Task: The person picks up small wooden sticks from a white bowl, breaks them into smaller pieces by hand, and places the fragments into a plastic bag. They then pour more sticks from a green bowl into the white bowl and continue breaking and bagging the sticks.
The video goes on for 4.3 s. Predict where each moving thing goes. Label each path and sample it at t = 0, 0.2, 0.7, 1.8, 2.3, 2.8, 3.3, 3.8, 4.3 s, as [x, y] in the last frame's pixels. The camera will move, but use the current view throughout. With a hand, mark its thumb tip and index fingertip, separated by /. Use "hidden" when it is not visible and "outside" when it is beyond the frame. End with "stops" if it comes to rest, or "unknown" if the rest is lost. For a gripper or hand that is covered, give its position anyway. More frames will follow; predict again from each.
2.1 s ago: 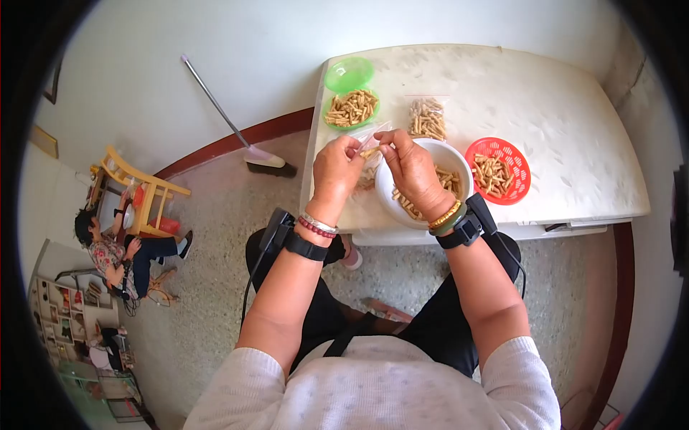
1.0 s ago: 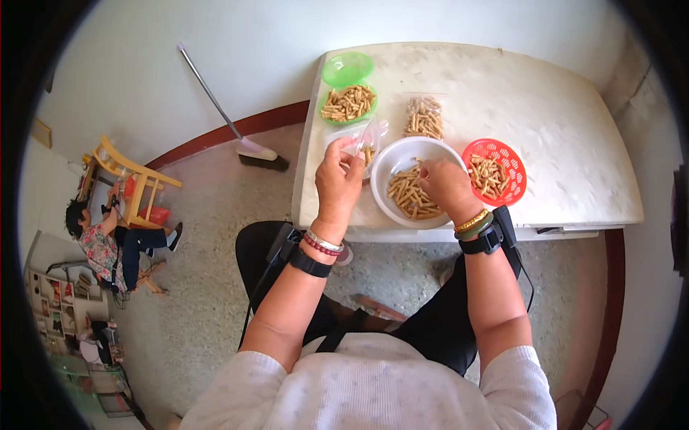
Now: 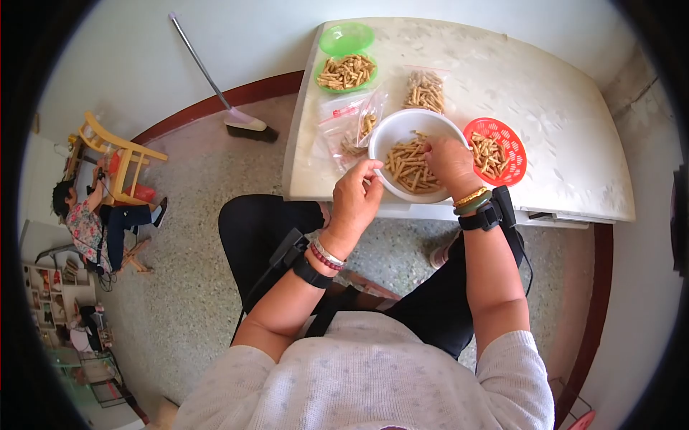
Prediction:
small tan stick: hidden hidden hidden [413, 144] [412, 152] [403, 148] [407, 149] [375, 109] [364, 107]
left hand: [379, 179]/[380, 165] [384, 184]/[384, 171] [392, 186]/[393, 173] [399, 150]/[401, 149] [399, 150]/[402, 152] [383, 146]/[395, 154] [393, 148]/[398, 146] [364, 114]/[359, 111] [355, 101]/[352, 99]
right hand: [431, 150]/[432, 152] [427, 160]/[430, 162] [420, 172]/[422, 171] [418, 150]/[420, 145] [414, 158]/[416, 151] [418, 150]/[418, 146] [419, 150]/[421, 151] [418, 149]/[413, 147] [411, 156]/[405, 136]

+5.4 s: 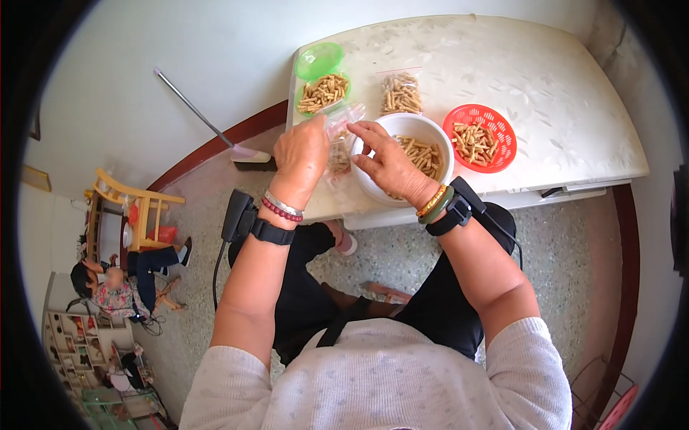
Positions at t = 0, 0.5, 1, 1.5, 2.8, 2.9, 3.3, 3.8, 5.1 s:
small tan stick: hidden hidden hidden [394, 144] [391, 158] [389, 159] [387, 156] [386, 156] [321, 161]
left hand: [322, 136]/[321, 127] [389, 174]/[394, 164] [420, 168]/[415, 163] [384, 143]/[385, 140] [384, 157]/[384, 160] [378, 156]/[381, 162] [376, 157]/[383, 166] [381, 168]/[387, 178] [310, 136]/[314, 121]
right hand: [356, 161]/[349, 127] [441, 113]/[437, 99] [454, 116]/[450, 106] [408, 151]/[405, 147] [411, 137]/[411, 162] [413, 136]/[410, 156] [402, 152]/[394, 145] [395, 146]/[393, 143] [386, 121]/[382, 118]

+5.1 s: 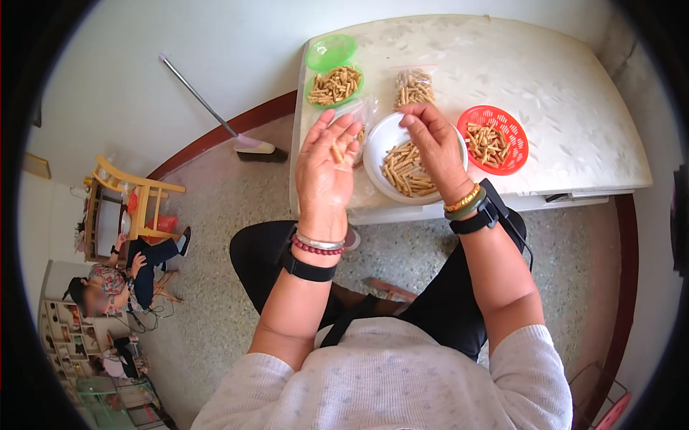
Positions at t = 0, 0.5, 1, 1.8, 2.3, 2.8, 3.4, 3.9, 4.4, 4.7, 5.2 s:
partly filled clear zip bag: [361, 120] [361, 120] [361, 120] [364, 122] [352, 131] [357, 129] stops
small tan stick: [337, 154] [390, 129] [386, 151] [369, 133] hidden hidden hidden hidden hidden hidden hidden
small tan stick: hidden hidden hidden hidden hidden hidden [382, 132] [385, 137] [389, 139] [395, 139] [471, 132]
left hand: [328, 127]/[332, 112] [370, 130]/[374, 108] [372, 140]/[373, 140] [357, 141]/[349, 133] [340, 131]/[339, 131] [350, 139]/[346, 137] [349, 130]/[349, 121] [368, 133]/[371, 131] [373, 139]/[375, 136] [385, 150]/[389, 145] [374, 157]/[378, 155]
right hand: [407, 117]/[402, 113] [391, 148]/[396, 148] [393, 160]/[403, 149] [382, 137]/[386, 133] [407, 110]/[405, 105] [402, 177]/[405, 175] [390, 136]/[384, 133] [389, 150]/[391, 134] [398, 145]/[399, 136] [393, 151]/[389, 146] [481, 117]/[476, 121]

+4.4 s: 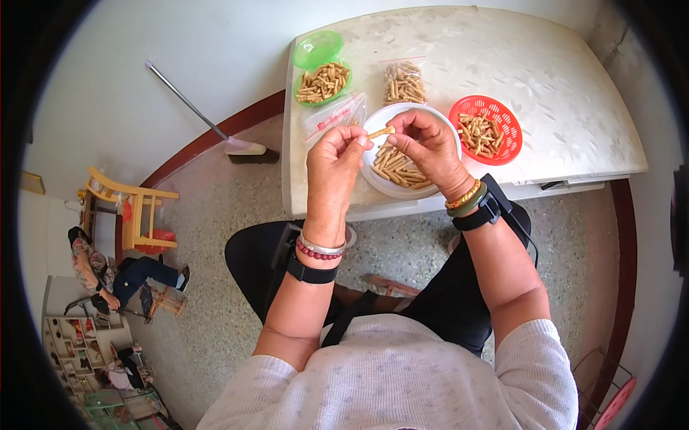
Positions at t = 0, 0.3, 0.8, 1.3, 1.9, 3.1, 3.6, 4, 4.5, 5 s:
small tan stick: [380, 133] [386, 133] [463, 122] hidden hidden hidden hidden hidden hidden hidden
small tan stick: hidden hidden hidden hidden hidden [408, 151] [403, 154] [399, 164] [402, 165] [390, 157]
left hand: [363, 135]/[365, 131] [376, 145]/[380, 140] [365, 152]/[369, 150] [415, 161]/[415, 149] [436, 159]/[438, 153] [398, 163]/[400, 161] [394, 161]/[401, 167] [385, 165]/[392, 165] [389, 160]/[390, 157] [373, 159]/[377, 159]
right hand: [389, 140]/[390, 130] [385, 146]/[380, 141] [473, 107]/[468, 111] [506, 115]/[498, 113] [516, 117]/[505, 111] [406, 157]/[407, 159] [409, 160]/[400, 154] [409, 158]/[414, 158] [397, 173]/[407, 164] [400, 166]/[400, 154]

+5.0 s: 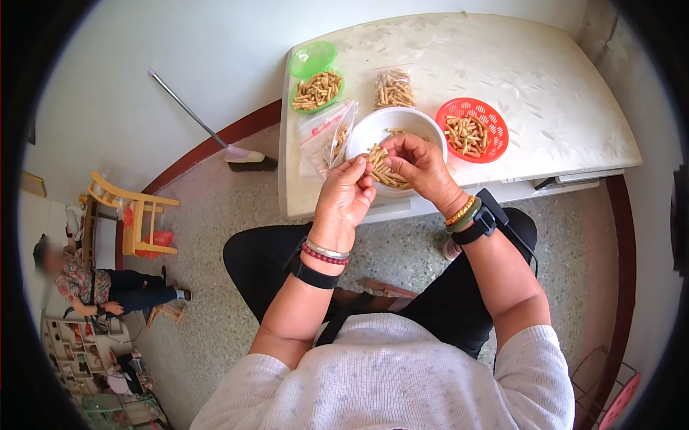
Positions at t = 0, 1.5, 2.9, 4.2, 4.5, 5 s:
left hand: [360, 157]/[364, 157] [315, 130]/[316, 132] [354, 178]/[356, 173] [360, 165]/[357, 160] [366, 166]/[363, 159] [352, 160]/[360, 159]
right hand: [385, 162]/[384, 151] [344, 124]/[335, 110] [386, 159]/[388, 158] [378, 164]/[378, 158] [381, 161]/[381, 155] [379, 155]/[376, 153]

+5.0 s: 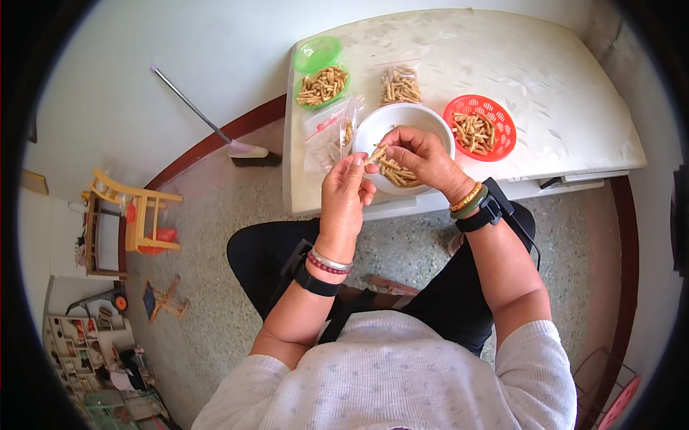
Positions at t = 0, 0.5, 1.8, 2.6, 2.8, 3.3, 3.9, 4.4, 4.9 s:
left hand: [359, 158]/[367, 157] [361, 162]/[360, 158] [329, 135]/[328, 130] [417, 169]/[417, 158] [412, 154]/[409, 147] [390, 132]/[389, 131] [386, 127]/[387, 127] [396, 138]/[406, 148] [388, 142]/[396, 158]
right hand: [387, 152]/[384, 151] [388, 152]/[383, 149] [380, 108]/[372, 100] [460, 103]/[451, 101] [463, 106]/[454, 103] [424, 136]/[421, 132] [410, 141]/[410, 137] [401, 141]/[402, 134] [398, 142]/[397, 139]

